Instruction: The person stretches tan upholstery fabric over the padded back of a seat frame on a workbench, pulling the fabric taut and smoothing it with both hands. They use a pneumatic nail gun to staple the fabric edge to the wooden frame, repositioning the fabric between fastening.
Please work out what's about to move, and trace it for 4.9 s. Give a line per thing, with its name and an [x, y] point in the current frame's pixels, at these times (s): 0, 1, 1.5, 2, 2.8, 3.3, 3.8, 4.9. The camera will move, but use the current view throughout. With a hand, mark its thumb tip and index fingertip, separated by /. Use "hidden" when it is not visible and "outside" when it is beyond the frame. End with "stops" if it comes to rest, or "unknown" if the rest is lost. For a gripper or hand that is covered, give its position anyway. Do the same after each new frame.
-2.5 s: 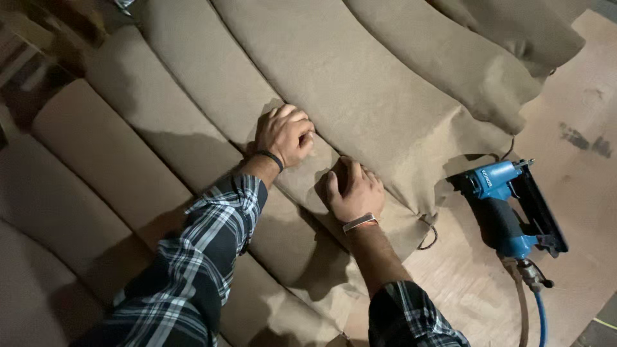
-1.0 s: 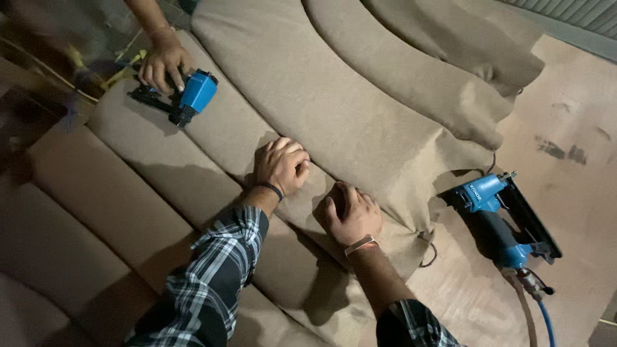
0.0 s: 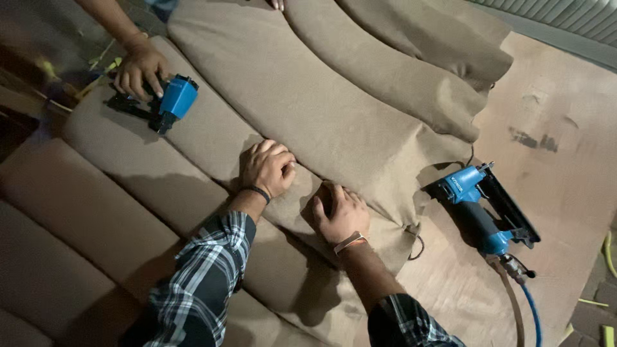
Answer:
left hand: [291, 164]/[289, 162] [292, 164]/[290, 163] [292, 166]/[290, 165] [292, 166]/[290, 165] [292, 166]/[290, 164] [290, 166]/[288, 165] [291, 165]/[289, 164] [394, 142]/[386, 113]

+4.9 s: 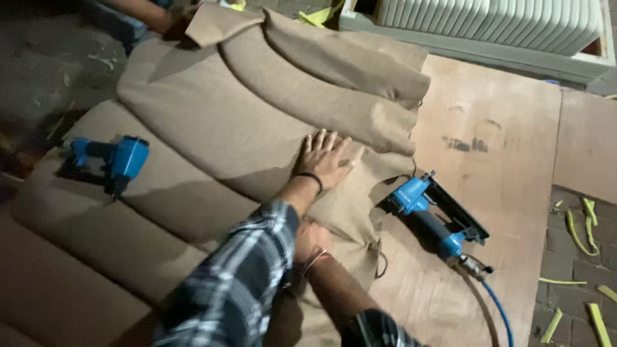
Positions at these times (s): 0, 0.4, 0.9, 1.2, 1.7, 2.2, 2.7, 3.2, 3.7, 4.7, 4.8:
blue and black pneumatic staple gun: [434, 214] [434, 214] [423, 178] [440, 149] [436, 145] [442, 131] [451, 111] stops
tan upholstery fabric: [231, 188] [231, 188] [231, 188] [231, 188] [231, 188] [231, 188] [231, 188] [234, 199] [239, 204] stops
left hand: [347, 163]/[336, 137] [340, 155]/[336, 140] [321, 161]/[317, 142] [321, 170]/[319, 152] [334, 178]/[329, 160] [331, 168]/[324, 150] [331, 164]/[324, 146] [339, 154]/[335, 151] [351, 153]/[348, 147] [350, 160]/[351, 153] [352, 161]/[351, 152]
right hand: [277, 239]/[291, 221] [374, 233]/[377, 210] [391, 190]/[411, 174] [404, 158]/[432, 145] [414, 150]/[431, 144] [410, 146]/[433, 126] [413, 165]/[415, 137] [371, 172]/[385, 185] [365, 171]/[378, 182] [373, 169]/[387, 181] [373, 171]/[387, 183]

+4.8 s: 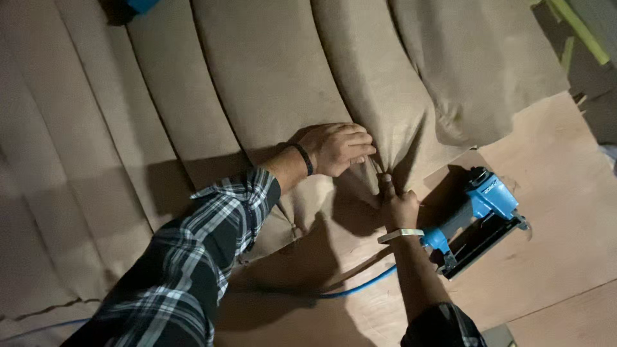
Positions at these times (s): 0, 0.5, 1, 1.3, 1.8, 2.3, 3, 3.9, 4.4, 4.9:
blue and black pneumatic staple gun: [474, 220] [474, 220] [474, 220] [474, 220] [474, 220] [474, 220] [474, 220] [490, 228] [468, 290] [412, 222]
tan upholstery fabric: [239, 118] [236, 112] [231, 113] [227, 111] [227, 114] [226, 113] [235, 131] [240, 139] [232, 121] [240, 125]
left hand: [363, 158]/[371, 150] [366, 165]/[377, 151] [370, 162]/[375, 155] [350, 108]/[358, 106] [372, 160]/[386, 150] [369, 160]/[389, 157] [355, 207]/[387, 170] [372, 199]/[378, 173] [380, 200]/[389, 173] [387, 205]/[399, 178]
right hand: [385, 176]/[391, 193] [388, 179]/[389, 177] [395, 177]/[388, 180] [388, 178]/[391, 169] [386, 184]/[390, 179] [388, 173]/[398, 168] [389, 191]/[398, 196] [446, 212]/[489, 211] [451, 267]/[463, 286] [416, 218]/[433, 224]

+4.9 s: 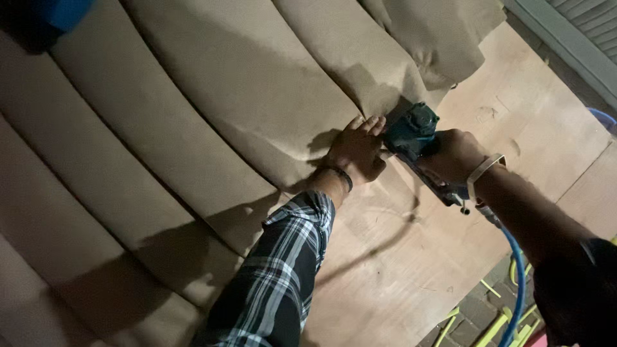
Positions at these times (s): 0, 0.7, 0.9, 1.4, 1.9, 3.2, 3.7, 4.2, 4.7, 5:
blue and black pneumatic staple gun: [426, 149] [430, 155] [447, 161] [434, 165] [521, 151] [498, 144] hidden hidden hidden hidden
tan upholstery fabric: [217, 130] [215, 121] [212, 120] [211, 117] [198, 103] stops
left hand: [385, 157]/[386, 131] [382, 159]/[386, 127] [386, 153]/[387, 126] [379, 150]/[380, 125] [358, 150]/[368, 122] [361, 153]/[367, 124] [282, 70]/[264, 36] [284, 76]/[271, 46] [281, 69]/[280, 47] [313, 54]/[307, 48]
right hand: [415, 159]/[430, 160] [422, 163]/[435, 165] [444, 174]/[450, 177] [429, 174]/[436, 172] [490, 164]/[512, 133] [476, 146]/[491, 122] [288, 72]/[296, 42] [266, 65]/[297, 28] [322, 51]/[302, 33] [332, 67]/[310, 50]

